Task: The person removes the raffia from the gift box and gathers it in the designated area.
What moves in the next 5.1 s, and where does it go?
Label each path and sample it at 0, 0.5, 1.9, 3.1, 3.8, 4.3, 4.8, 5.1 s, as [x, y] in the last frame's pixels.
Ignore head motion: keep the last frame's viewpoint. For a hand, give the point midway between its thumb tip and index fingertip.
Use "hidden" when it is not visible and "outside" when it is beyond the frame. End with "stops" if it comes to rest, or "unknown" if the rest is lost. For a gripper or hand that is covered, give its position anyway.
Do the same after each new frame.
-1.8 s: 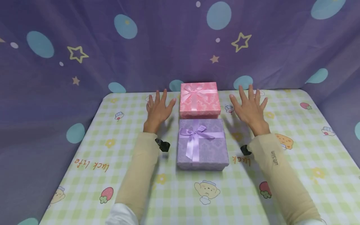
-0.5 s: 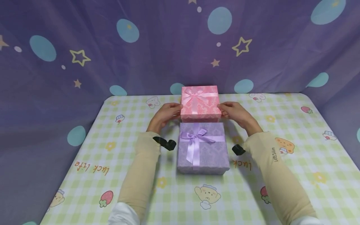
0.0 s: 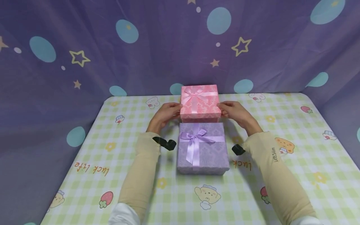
pink gift box lid: [200, 100] [200, 99] [199, 85] [198, 93] [188, 91] [175, 93] [162, 97] [155, 101]
left hand: [179, 106] [178, 105] [174, 92] [169, 86] [162, 86] [149, 88] [137, 92] [132, 96]
right hand: [213, 105] [214, 104] [216, 92] [217, 87] [209, 85] [194, 86] [180, 90] [172, 94]

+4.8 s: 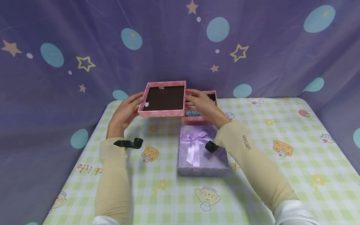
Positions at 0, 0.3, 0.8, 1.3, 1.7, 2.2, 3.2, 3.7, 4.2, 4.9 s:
pink gift box lid: [164, 99] [157, 103] [149, 109] [146, 114] [147, 119] [147, 120] stops
left hand: [140, 95] [135, 99] [128, 105] [124, 111] [124, 116] [126, 119] [122, 115] [125, 101] [150, 95] [174, 102]
right hand: [181, 93] [174, 97] [164, 103] [158, 111] [158, 117] [157, 118] [156, 114] [157, 99] [172, 86] [191, 91]

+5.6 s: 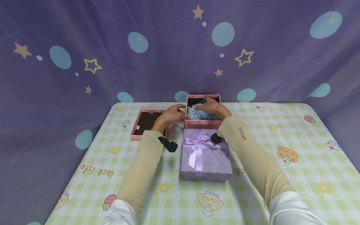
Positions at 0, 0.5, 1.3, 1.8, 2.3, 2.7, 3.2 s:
clump of light blue raffia: [199, 113] [198, 112] [196, 112] [199, 110] [201, 104] [207, 97] [225, 91]
right hand: [195, 102] [196, 108] [193, 112] [198, 106] [202, 96] [210, 90] [231, 85]

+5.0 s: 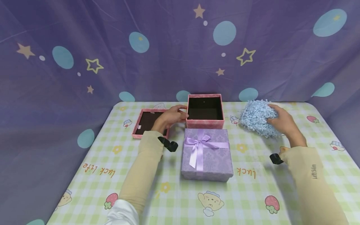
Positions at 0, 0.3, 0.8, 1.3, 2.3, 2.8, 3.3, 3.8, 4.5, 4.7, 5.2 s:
purple gift box lid: [207, 153] [207, 153] [207, 153] [207, 153] [207, 152] [207, 150] [207, 148] [207, 143] [209, 123] [210, 114] [210, 110]
left hand: [183, 112] [184, 112] [183, 113] [179, 117] [182, 140] [181, 137] [181, 136] [180, 131] [180, 116] [180, 110] [178, 107]
right hand: [265, 111] [264, 111] [266, 105] [249, 106] [223, 140] [222, 138] [222, 136] [224, 130] [228, 117] [228, 114] [229, 111]

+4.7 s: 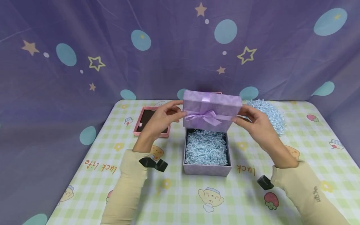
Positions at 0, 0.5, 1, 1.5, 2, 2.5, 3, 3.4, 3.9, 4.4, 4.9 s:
purple gift box lid: [210, 112] [211, 108] [205, 110] [193, 113] [181, 118] [169, 122] [155, 129] [145, 136] [140, 147] [140, 156] [141, 158]
left hand: [181, 108] [179, 104] [174, 102] [165, 111] [153, 116] [141, 120] [129, 128] [121, 135] [117, 146] [120, 154] [120, 156]
right hand: [228, 112] [229, 109] [227, 111] [215, 114] [200, 120] [188, 124] [175, 132] [163, 140] [157, 152] [156, 161] [157, 162]

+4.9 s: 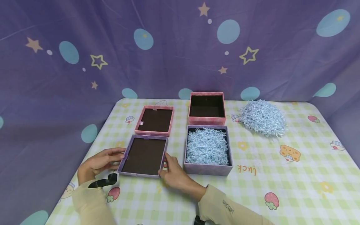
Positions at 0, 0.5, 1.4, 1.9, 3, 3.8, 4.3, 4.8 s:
clump of light blue raffia: [207, 147] [207, 147] [207, 147] [207, 147] [198, 148] [201, 148] [204, 138] [207, 131]
left hand: [121, 154] [117, 147] [145, 122] [169, 125] [185, 132] stops
right hand: [158, 161] [157, 160] [172, 138] [192, 130] [193, 146] [197, 139] [204, 125] [209, 116]

